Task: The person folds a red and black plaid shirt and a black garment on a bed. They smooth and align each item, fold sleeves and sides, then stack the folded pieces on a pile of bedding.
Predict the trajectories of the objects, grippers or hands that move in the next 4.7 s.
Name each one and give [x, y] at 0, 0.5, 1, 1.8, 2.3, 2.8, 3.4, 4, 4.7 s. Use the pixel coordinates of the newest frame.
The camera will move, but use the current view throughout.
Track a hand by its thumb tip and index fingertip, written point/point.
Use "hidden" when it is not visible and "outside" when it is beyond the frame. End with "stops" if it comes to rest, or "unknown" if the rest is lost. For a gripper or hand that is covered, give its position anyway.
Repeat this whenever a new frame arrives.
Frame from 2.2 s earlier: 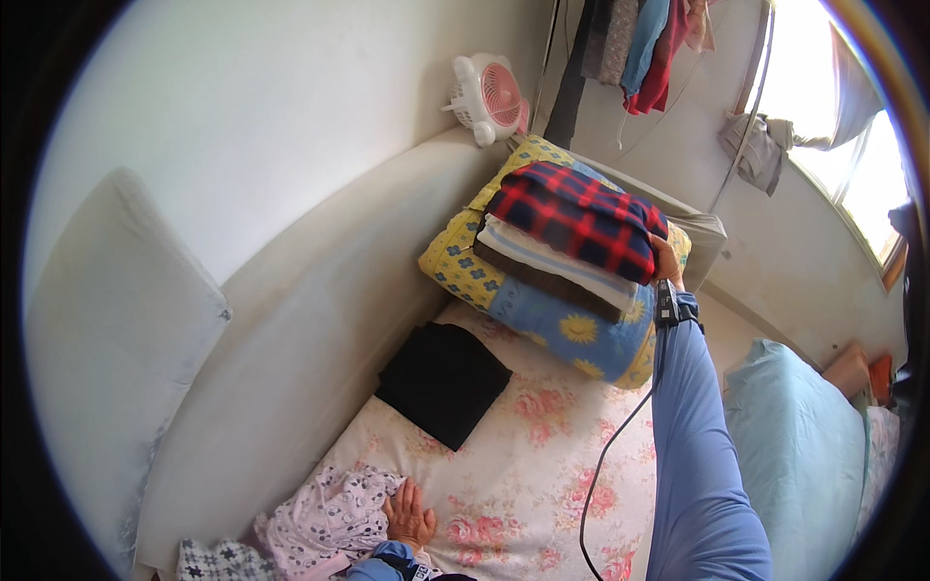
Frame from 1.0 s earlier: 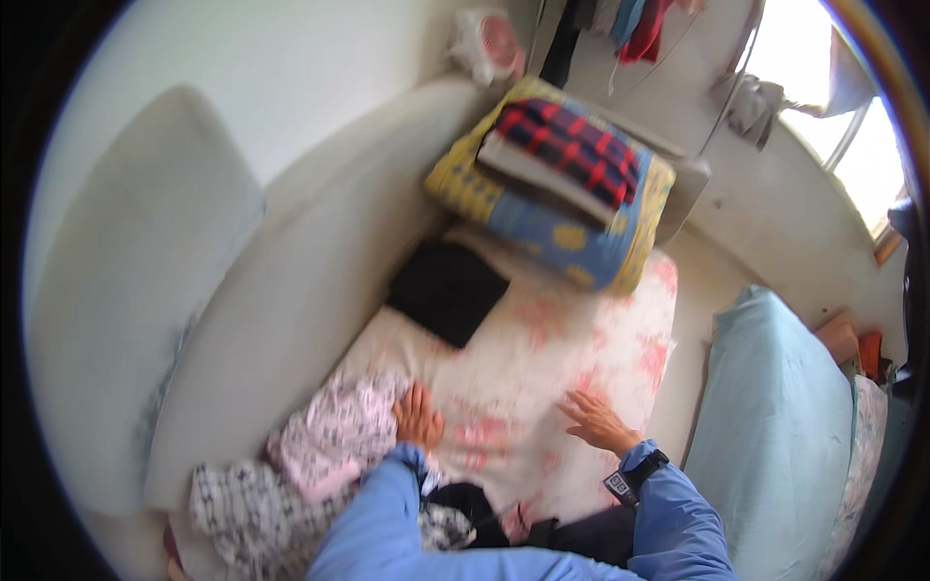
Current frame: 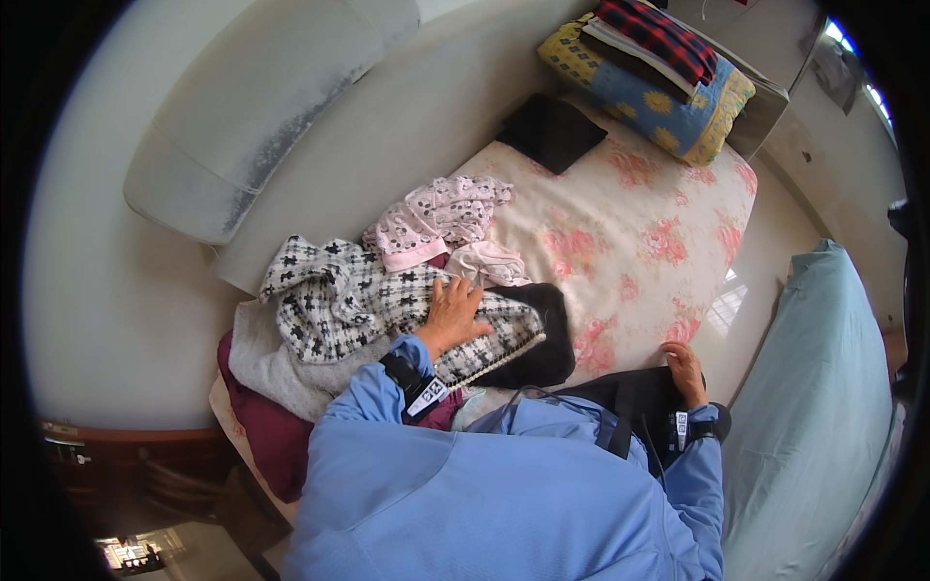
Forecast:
black and white checked garment: [378, 308] [377, 284] [362, 289] stops
black drawstring pants: [542, 340] [542, 340] [542, 340] [519, 340] [563, 306] [567, 305] [569, 305] stops
left hand: [489, 331]/[479, 292] [344, 227]/[342, 217] [480, 323]/[478, 315] [508, 397]/[520, 396] [472, 378]/[472, 365] [520, 337]/[506, 348] [506, 396]/[494, 383] [510, 367]/[502, 339] [510, 364]/[519, 357]
right hand: [671, 358]/[665, 350] [668, 359]/[664, 355] [604, 351]/[601, 339] [555, 323]/[538, 316] [659, 309]/[655, 315] [602, 317]/[608, 294] [564, 332]/[576, 303] [603, 309]/[612, 290] [660, 273]/[658, 265]

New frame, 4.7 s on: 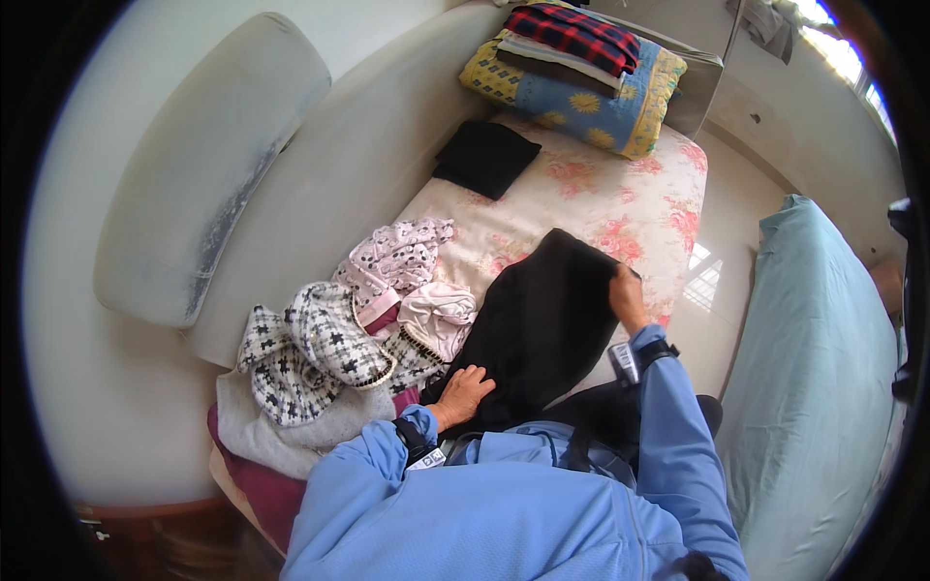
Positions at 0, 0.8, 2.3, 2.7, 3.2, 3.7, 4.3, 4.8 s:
black drawstring pants: [536, 328] [559, 311] [600, 237] [588, 267] [599, 268] [610, 259] [599, 267] [579, 252]
left hand: [481, 396]/[489, 389] [493, 339]/[473, 332] [476, 158]/[480, 145] [568, 300]/[570, 267] [596, 304]/[594, 288] [671, 275]/[668, 274] [676, 313]/[686, 286] [680, 337]/[670, 282]
right hand: [617, 276]/[615, 268] [676, 231]/[672, 214] [775, 297]/[772, 283] [713, 327]/[709, 321] [716, 318]/[713, 313] [718, 313]/[715, 307] [718, 314]/[717, 309] [703, 255]/[703, 247]

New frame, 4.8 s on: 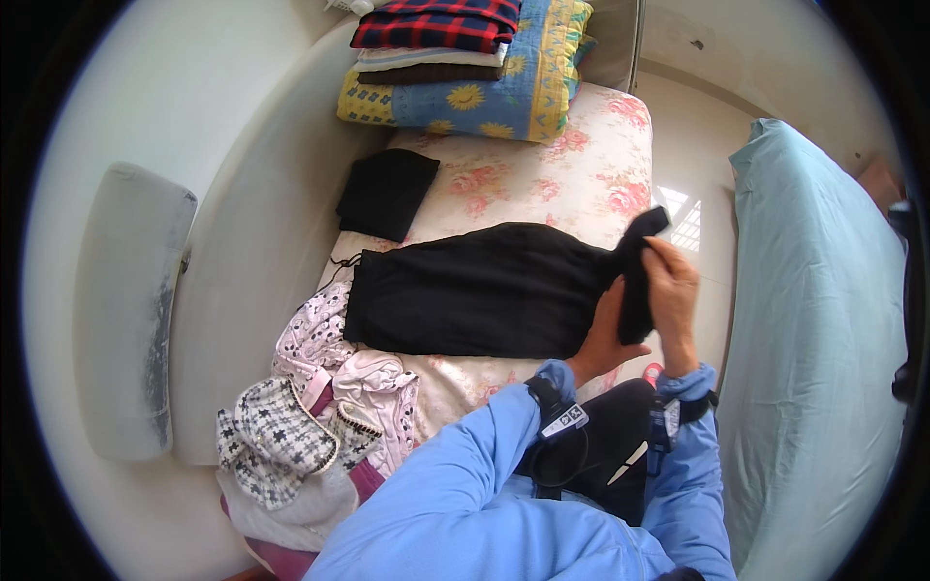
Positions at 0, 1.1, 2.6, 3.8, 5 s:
black drawstring pants: [487, 290] [477, 290] [474, 291] [474, 298] [514, 292]
left hand: [645, 348]/[620, 285] [572, 320]/[558, 342] [539, 318]/[511, 285] [361, 321]/[355, 335] [474, 296]/[467, 275]
right hand: [647, 254]/[646, 242] [585, 358]/[596, 326] [556, 312]/[544, 277] [600, 300]/[615, 290] [588, 299]/[602, 295]

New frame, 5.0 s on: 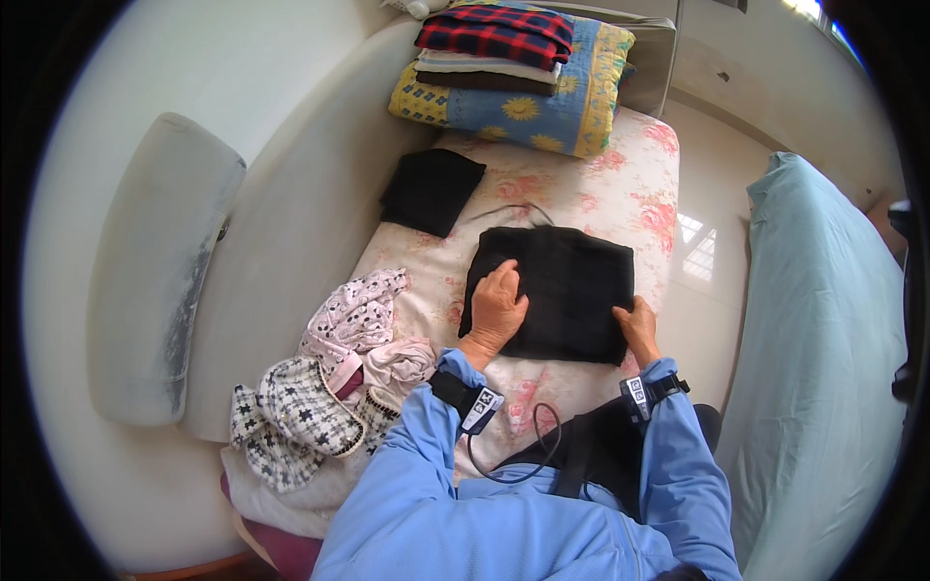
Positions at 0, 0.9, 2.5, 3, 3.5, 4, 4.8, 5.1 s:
black drawstring pants: [551, 293] [513, 293] [514, 297] [561, 290] [559, 289] [553, 291] stops
left hand: [516, 293]/[514, 271] [394, 295]/[382, 292] [406, 288]/[397, 291] [567, 296]/[555, 285] [592, 308]/[584, 290] [495, 263]/[496, 255] stops
right hand: [616, 307]/[628, 305] [617, 303]/[632, 297] [615, 295]/[617, 288] [614, 296]/[615, 290] [610, 297]/[614, 290] [556, 307]/[574, 297] [545, 304]/[549, 284] [565, 295]/[563, 275]

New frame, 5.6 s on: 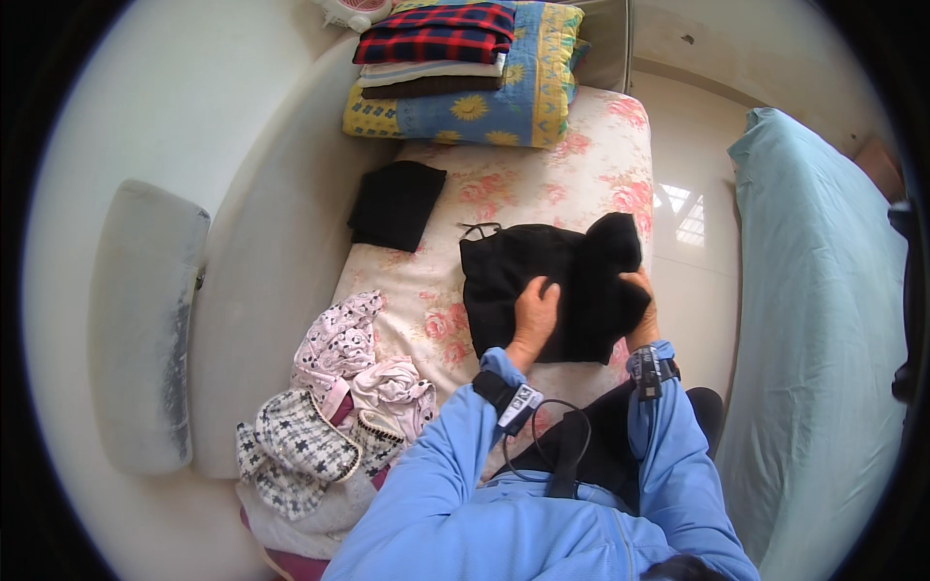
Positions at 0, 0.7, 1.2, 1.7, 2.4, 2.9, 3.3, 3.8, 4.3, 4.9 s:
black drawstring pants: [549, 290] [567, 290] [564, 290] [542, 290] [540, 287] [535, 283] [534, 286] stops
left hand: [555, 284]/[546, 277] [562, 285]/[561, 287] [556, 287]/[547, 291] [542, 277]/[540, 275] [563, 281]/[547, 287] [588, 281]/[576, 287] [534, 281]/[520, 280] [531, 305]/[519, 311] [566, 304]/[555, 314] [575, 293]/[564, 303]
right hand: [623, 276]/[618, 253] [646, 274]/[643, 244] [636, 267]/[630, 237] [563, 279]/[559, 261] [544, 308]/[545, 311] [533, 314]/[534, 313] [535, 312]/[533, 302] [513, 316]/[497, 305] [522, 330]/[518, 329] [531, 320]/[524, 318]

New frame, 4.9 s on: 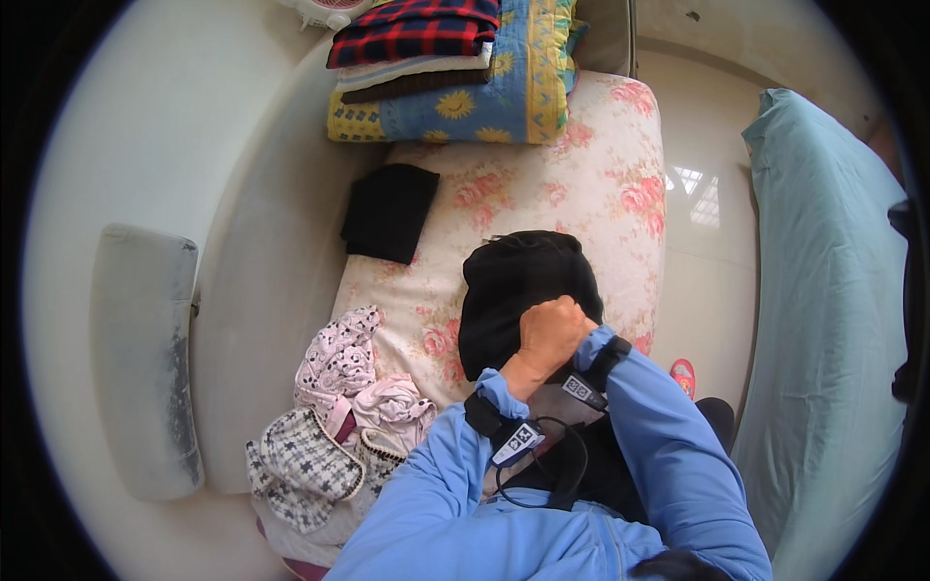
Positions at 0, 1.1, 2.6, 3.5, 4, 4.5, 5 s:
black drawstring pants: [527, 298] [530, 309] [531, 314] [530, 310] [532, 309] [515, 319] [526, 339]
left hand: [578, 309]/[567, 320] [540, 369]/[535, 354] [512, 330]/[496, 314] [492, 359]/[475, 353] [486, 369]/[488, 355] [449, 308]/[461, 298] [531, 369]/[521, 344]
right hand: [534, 332]/[528, 329] [593, 289]/[587, 291] [572, 330]/[572, 305] [502, 276]/[506, 266] [559, 269]/[587, 218] [590, 316]/[607, 304] [614, 368]/[609, 347]

